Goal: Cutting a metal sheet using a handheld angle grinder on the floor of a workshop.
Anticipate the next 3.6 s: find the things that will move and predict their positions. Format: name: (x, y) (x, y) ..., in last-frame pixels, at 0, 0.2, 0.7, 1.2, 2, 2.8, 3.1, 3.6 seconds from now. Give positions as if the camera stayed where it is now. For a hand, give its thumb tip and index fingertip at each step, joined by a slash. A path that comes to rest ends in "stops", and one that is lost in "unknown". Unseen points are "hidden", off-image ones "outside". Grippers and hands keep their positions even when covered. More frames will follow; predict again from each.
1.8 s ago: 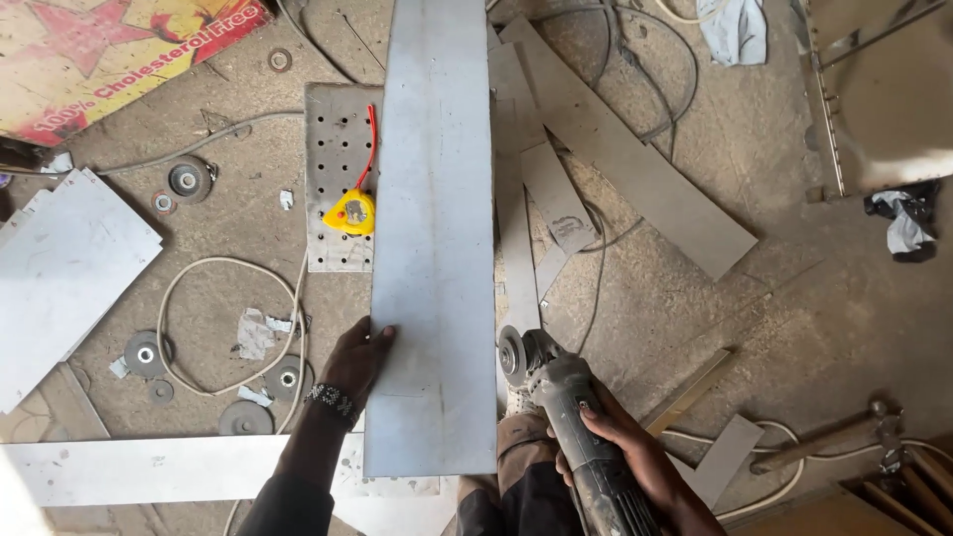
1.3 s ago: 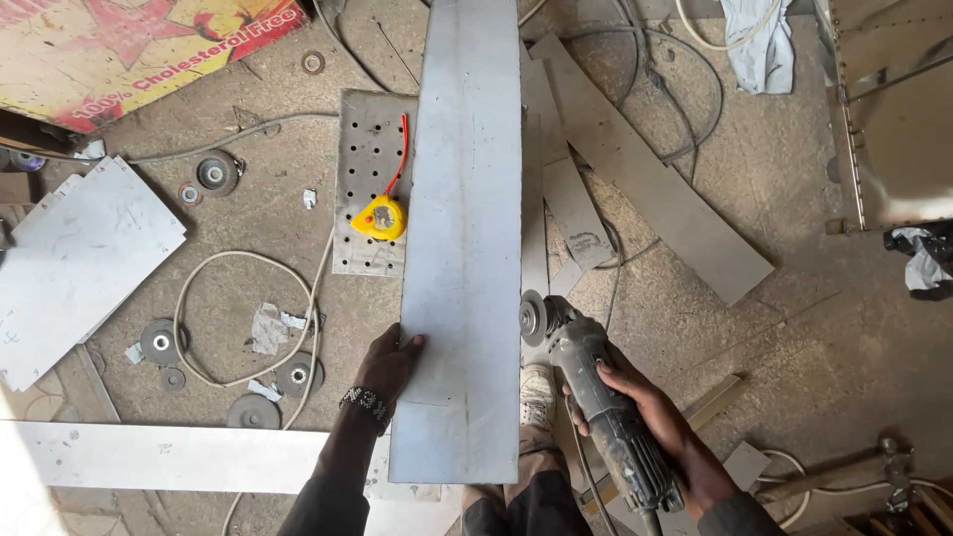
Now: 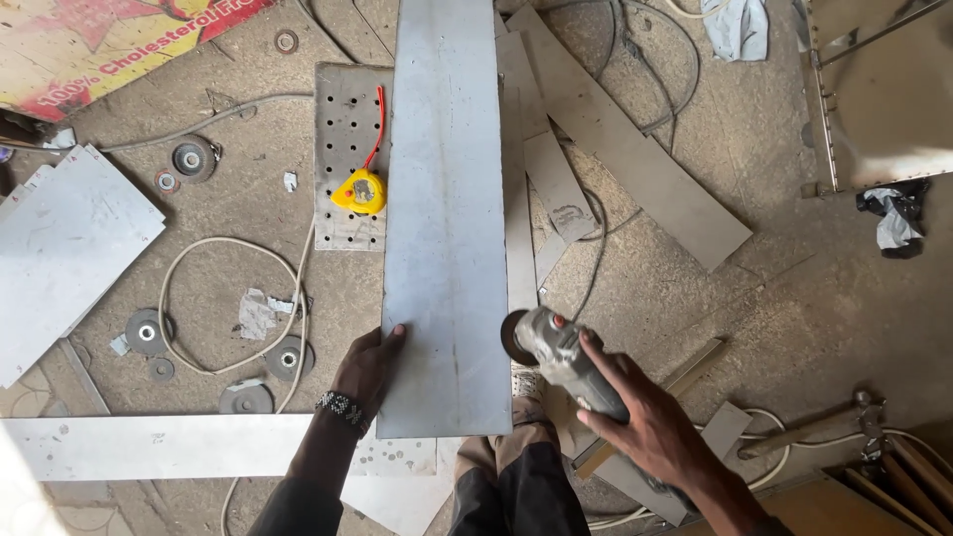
grey angle grinder: (587, 384) (587, 412) (592, 368) (596, 466) outside (606, 518) (604, 475) (593, 417)
long blue-grey metal sheet: (447, 201) (446, 203) (452, 205) (452, 215) (455, 223) (456, 217) (456, 208) (452, 202)
left hand: (403, 327)/(408, 342) (402, 326)/(412, 332) (410, 314)/(403, 320) (401, 319)/(408, 336) (405, 320)/(408, 344) (408, 320)/(416, 339) (407, 318)/(410, 344) (409, 319)/(406, 325)
right hand: (582, 415)/(593, 336) (584, 449)/(585, 370) (584, 391)/(590, 310) (594, 512)/(600, 427) outside/(599, 488) (618, 515)/(586, 466) (611, 463)/(578, 427) (590, 390)/(573, 353)

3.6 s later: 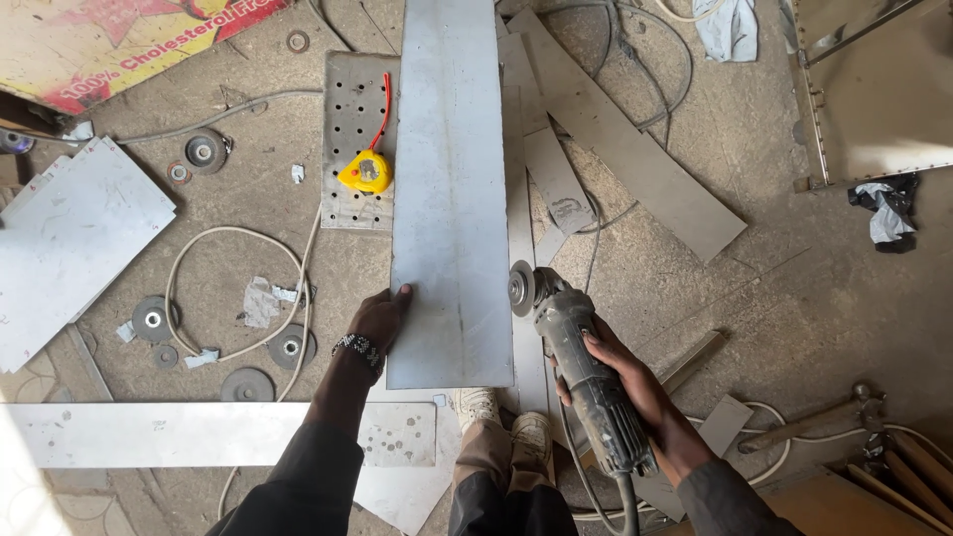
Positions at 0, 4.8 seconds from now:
grey angle grinder: (584, 366) (678, 392)
long blue-grey metal sheet: (451, 176) (428, 205)
left hand: (409, 286)/(406, 295) (423, 330)/(425, 324)
right hand: (580, 337)/(566, 310) (676, 432)/(693, 368)

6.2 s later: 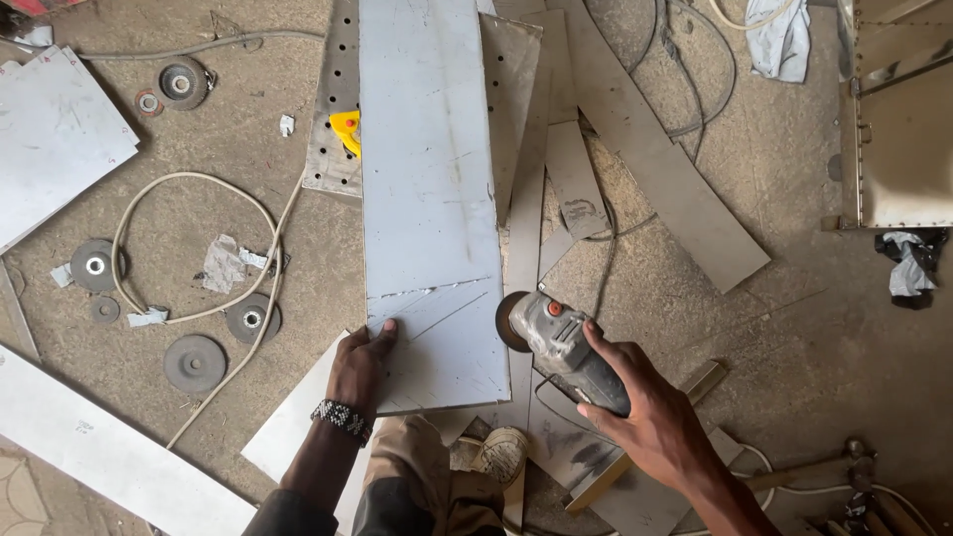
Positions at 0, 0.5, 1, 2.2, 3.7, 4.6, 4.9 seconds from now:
grey angle grinder: (581, 362) (586, 448) (601, 494) hidden (612, 519) (580, 379) (565, 313)
long blue-grey metal sheet: (429, 179) (429, 187) (432, 190) (443, 204) (448, 201) (433, 232) (428, 262)
left hand: (395, 321)/(380, 331) (393, 322)/(375, 359) (394, 326)/(377, 361) (413, 353)/(383, 355) (416, 346)/(393, 349) (388, 407)/(373, 443) (365, 456)/(359, 481)
right hand: (584, 409)/(590, 324) (590, 498)/(593, 416) outside/(625, 474) unknown

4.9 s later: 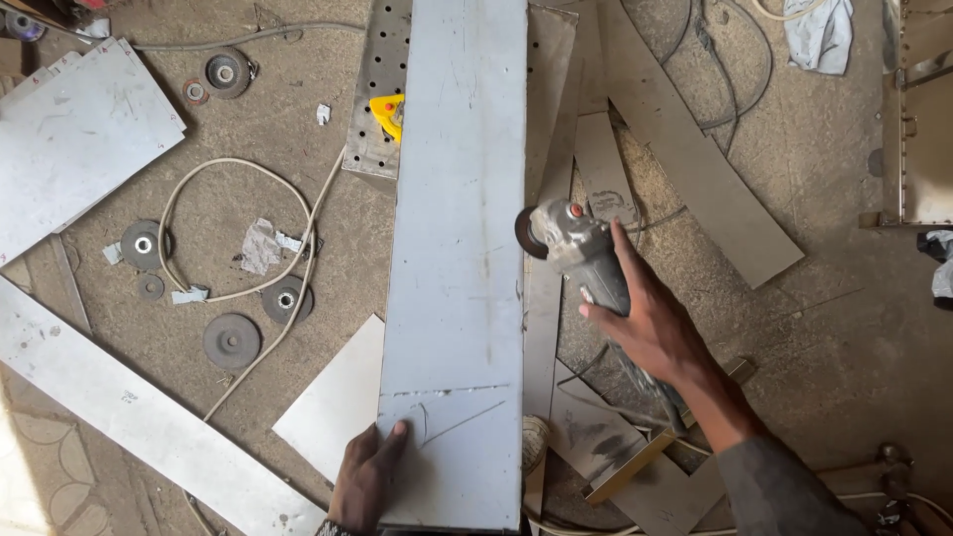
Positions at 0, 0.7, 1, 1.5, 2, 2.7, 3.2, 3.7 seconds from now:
grey angle grinder: (599, 283) (575, 434) (589, 382) (591, 328) (564, 495) (586, 501) (621, 460) (565, 521)
long blue-grey metal sheet: (462, 238) (442, 253) (445, 256) (452, 249) (442, 247) (447, 247) (435, 243) (433, 240)
left hand: (399, 420)/(392, 444) (375, 443)/(348, 483) (379, 448)/(357, 491) (391, 448)/(371, 488) (397, 478)/(389, 478) (395, 453)/(382, 494) (374, 450)/(369, 484) (368, 442)/(368, 458)
right hand: (578, 304)/(616, 217) (582, 465)/(585, 379) (578, 413)/(603, 330) (583, 311)/(598, 261) (568, 527)/(590, 457) (623, 506)/(602, 470) (648, 463)/(608, 433) (608, 518)/(590, 492)

